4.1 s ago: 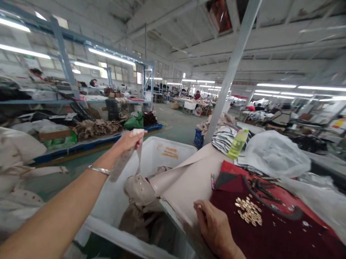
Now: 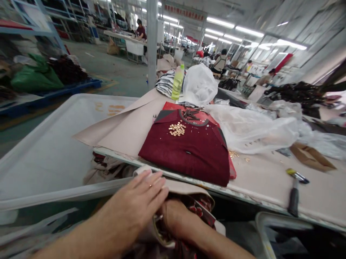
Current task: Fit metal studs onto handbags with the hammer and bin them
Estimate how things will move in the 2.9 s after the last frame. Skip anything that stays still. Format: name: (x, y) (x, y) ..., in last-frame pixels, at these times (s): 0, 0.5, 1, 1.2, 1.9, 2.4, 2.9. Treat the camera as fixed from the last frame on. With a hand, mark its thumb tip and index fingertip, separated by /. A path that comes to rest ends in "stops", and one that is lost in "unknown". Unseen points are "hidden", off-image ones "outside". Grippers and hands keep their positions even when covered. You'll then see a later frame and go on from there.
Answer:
beige zippered handbag: (165, 219) (160, 208) (152, 214) (147, 216) (137, 221) (141, 219) (162, 205)
small beige strip: hidden (179, 202) (180, 189) (174, 187) hidden hidden hidden
left hand: (160, 214)/(169, 199) (137, 187)/(130, 181) unknown

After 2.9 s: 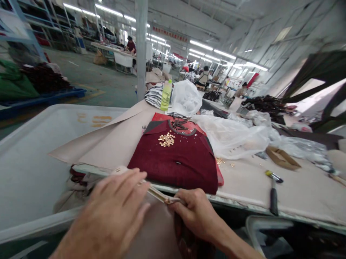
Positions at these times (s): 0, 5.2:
left hand: (144, 201)/(150, 183) outside
right hand: (172, 203)/(181, 213) (64, 147)/(65, 139)

